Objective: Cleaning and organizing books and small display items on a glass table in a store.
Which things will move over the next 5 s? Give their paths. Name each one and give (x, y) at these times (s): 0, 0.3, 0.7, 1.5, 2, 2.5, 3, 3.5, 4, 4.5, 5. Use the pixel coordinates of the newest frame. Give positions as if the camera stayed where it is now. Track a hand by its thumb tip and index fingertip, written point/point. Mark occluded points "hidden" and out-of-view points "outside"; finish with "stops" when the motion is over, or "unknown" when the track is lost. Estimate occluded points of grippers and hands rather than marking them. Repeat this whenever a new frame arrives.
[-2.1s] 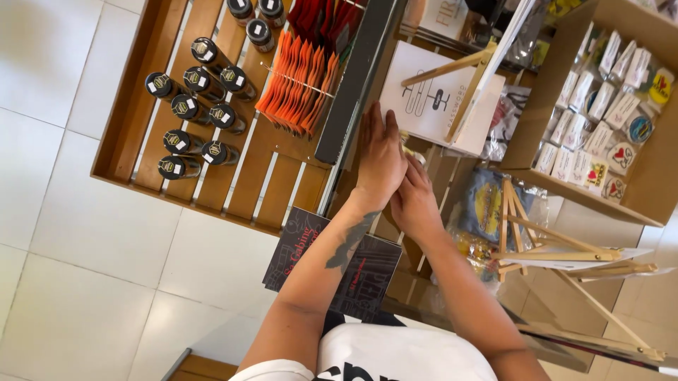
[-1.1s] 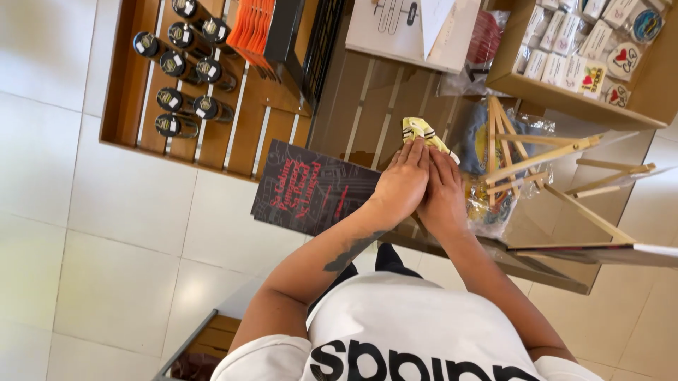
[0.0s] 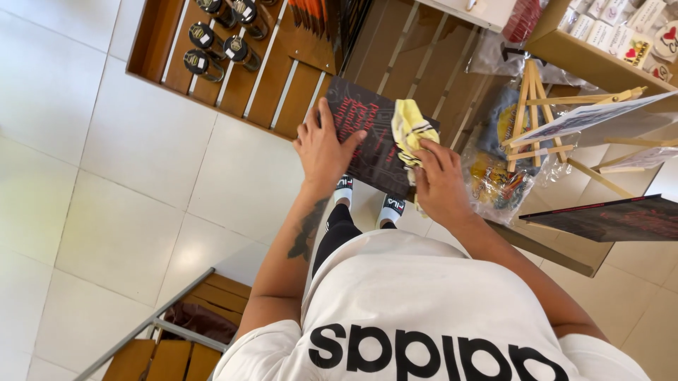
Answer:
yellow striped cleaning cloth: (412, 132) (450, 140) (406, 82) (465, 183) (468, 186) (462, 176) (459, 160) (475, 139) (382, 73) (444, 94) (437, 119)
stack of dark books with red title: (373, 135) (401, 145) (409, 146) (412, 145) (412, 139) (412, 135) (409, 108) (415, 109) (423, 109) (418, 106) (417, 99)
left hand: (366, 136)/(323, 101) (384, 146)/(350, 108) (387, 147)/(357, 107) (370, 131)/(355, 118) (369, 128)/(365, 108) (367, 138)/(358, 102) (374, 117)/(354, 82) (371, 111)/(356, 74) (381, 136)/(369, 85) (380, 135)/(367, 87) (366, 137)/(368, 88)
right hand: (415, 168)/(413, 154) (444, 166)/(450, 149) (405, 119)/(401, 95) (470, 172)/(469, 162) (460, 158)/(470, 143) (461, 169)/(467, 144) (463, 135)/(468, 123) (491, 115)/(494, 110) (385, 130)/(379, 96) (434, 136)/(440, 106) (433, 162)/(437, 132)

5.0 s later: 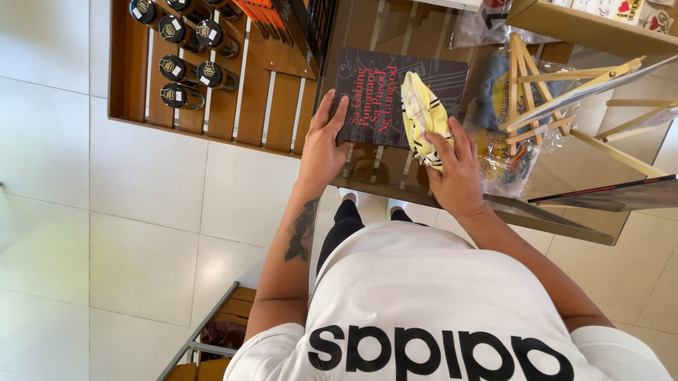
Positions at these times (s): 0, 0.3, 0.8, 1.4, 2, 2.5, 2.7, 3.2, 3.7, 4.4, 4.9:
yellow striped cleaning cloth: (425, 119) (429, 98) (430, 76) (429, 71) (454, 62) (452, 55) (438, 58) (438, 80) (365, 89) (447, 132) (397, 140)
stack of dark books with red title: (400, 101) (407, 78) (406, 55) (403, 48) (408, 48) (406, 44) (405, 47) (407, 60) (420, 62) stops
left hand: (354, 147)/(347, 98) (353, 122)/(346, 71) (347, 104)/(346, 54) (342, 98)/(343, 49) (364, 55)/(345, 16) (362, 71)/(341, 19) (354, 106)/(334, 50) (352, 113)/(339, 61) (374, 119)/(377, 92) (479, 181)/(473, 144) (424, 187)/(417, 153)
right hand: (428, 162)/(426, 134) (432, 145)/(431, 114) (440, 131)/(433, 96) (438, 124)/(433, 89) (461, 85)/(464, 66) (455, 88)/(468, 68) (431, 101)/(435, 76) (438, 116)/(438, 96) (363, 153)/(362, 129) (449, 187)/(450, 161) (404, 192)/(399, 170)

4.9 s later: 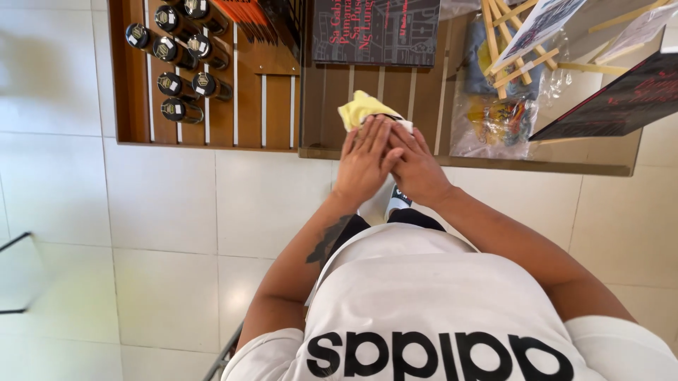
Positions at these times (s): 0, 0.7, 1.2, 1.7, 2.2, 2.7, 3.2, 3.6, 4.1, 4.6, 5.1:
yellow striped cleaning cloth: (368, 111) (346, 75) (434, 136) (548, 192) (582, 183) (580, 184) (571, 197) (551, 204) (502, 197) (439, 134) (403, 45)
dark book on wooden easel: (620, 101) (620, 101) (620, 101) (620, 101) (650, 117) (638, 124) (620, 150) (592, 158) (510, 147) (413, 71) outside
left hand: (402, 152)/(389, 120) (375, 111)/(368, 82) (441, 149)/(444, 124) (499, 164)/(505, 127) (526, 168)/(531, 151) (519, 173)/(524, 160) (510, 187)/(513, 175) (492, 193)/(496, 182) (440, 189)/(441, 180) (384, 149)/(375, 143) (357, 79)/(344, 49)
right hand: (387, 164)/(376, 141) (365, 132)/(360, 105) (435, 176)/(435, 162) (571, 180)/(584, 159) (597, 160)/(601, 149) (592, 163)/(593, 158) (581, 176)/(580, 169) (560, 186)/(561, 177) (508, 177)/(509, 172) (439, 102)/(443, 99) outside

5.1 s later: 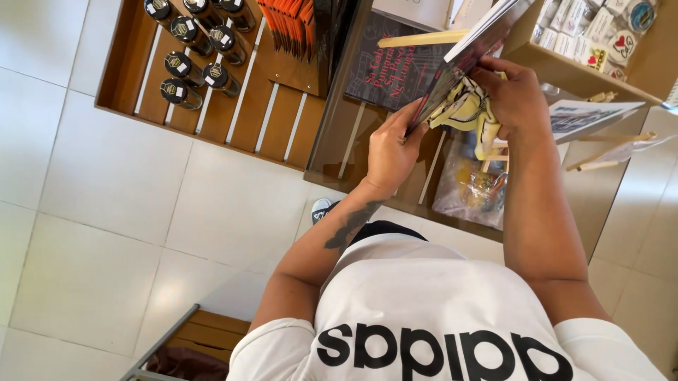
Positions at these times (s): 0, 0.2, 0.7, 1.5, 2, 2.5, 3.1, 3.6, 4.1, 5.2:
yellow striped cleaning cloth: (468, 111) (459, 94) (449, 107) (441, 183) (429, 162) (413, 150) (422, 156) (420, 164) stops
dark book on wooden easel: (466, 58) (453, 45) (450, 35) (438, 43) (438, 41) (441, 32) (451, 39) (440, 39) (438, 31) (432, 33)
left hand: (422, 129)/(421, 101) (420, 116)/(417, 88) (418, 110)/(413, 84) (444, 112)/(427, 96) (375, 88)/(377, 67) (377, 55)/(381, 33) (380, 64)/(379, 28) (379, 66)/(384, 31) (381, 58)/(387, 38) (365, 90)/(363, 71)
right hand: (476, 67)/(479, 63) (466, 51)/(467, 44) (459, 67)/(474, 50) (435, 154)/(430, 147) (433, 137)/(437, 111) (429, 125)/(431, 101) (440, 132)/(448, 109) (430, 137)/(439, 105) stops

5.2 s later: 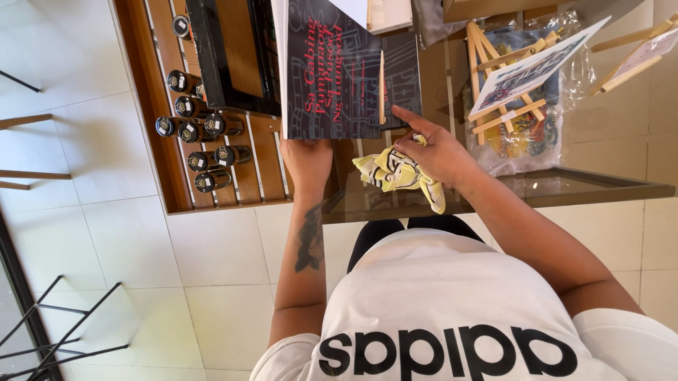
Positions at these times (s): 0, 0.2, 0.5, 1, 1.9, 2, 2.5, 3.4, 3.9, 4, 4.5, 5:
yellow striped cleaning cloth: (400, 173) (398, 172) (397, 173) (404, 175) (326, 155) (319, 157) (339, 171) (526, 158) (515, 135) (515, 135) (518, 148) (516, 164)
dark book on wooden easel: (334, 74) (331, 72) (328, 71) (384, 114) stops
small wooden easel with house picture: (528, 74) (528, 74) (528, 74) (528, 74) (528, 74) (528, 74) (528, 74) (528, 74) (514, 81) (517, 80) (512, 112) (507, 138)
left hand: (322, 127)/(312, 112) (337, 141)/(324, 123) (368, 140)/(359, 133) (369, 150)/(361, 145) (340, 184)/(337, 159) (329, 186)/(328, 160) (362, 207)/(361, 182) (480, 158)/(466, 145) (474, 131)/(466, 129) (474, 134)/(467, 131) (475, 162)/(469, 160) (473, 184)/(467, 180)
right hand: (400, 146)/(397, 111) (397, 146)/(390, 111) (392, 145)/(384, 111) (400, 157)/(393, 137) (349, 185)/(333, 167) (341, 186)/(324, 168) (366, 211)/(355, 193) (557, 175)/(543, 169) (532, 118)/(530, 112) (530, 118)/(532, 117) (536, 135)/(531, 130) (527, 155)/(528, 149)

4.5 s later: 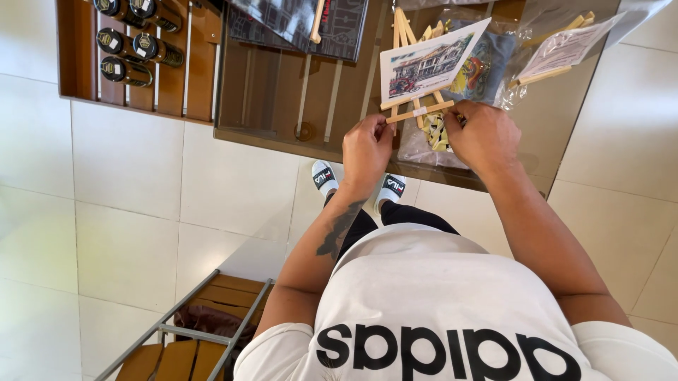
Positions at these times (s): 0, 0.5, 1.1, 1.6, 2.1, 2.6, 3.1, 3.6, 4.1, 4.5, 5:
yellow striped cleaning cloth: (436, 129) (430, 145) (437, 160) (436, 171) (386, 155) (350, 121) (348, 113) (347, 109) (357, 119) (368, 111) (363, 122)
small wooden easel with house picture: (426, 70) (414, 96) (412, 127) (405, 146) (328, 134) (280, 104) (265, 89) (264, 80) (262, 85) (264, 98) (260, 105)
left hand: (392, 128)/(387, 125) (383, 149)/(379, 145) (395, 172)/(386, 168) (396, 186)/(386, 183) (350, 177)/(342, 176) (322, 152)/(315, 153) (295, 144)/(282, 135) (294, 133)/(287, 127) (322, 143)/(304, 134) (321, 149)/(304, 135) (323, 150)/(305, 141)
right hand: (454, 118)/(453, 115) (441, 137)/(446, 134) (451, 153)/(452, 149) (450, 163)/(451, 157) (394, 142)/(395, 134) (359, 105)/(360, 100) (356, 100)/(354, 91) (359, 99)/(351, 88) (357, 166)/(341, 147) (376, 144)/(359, 126) (368, 157)/(352, 141)

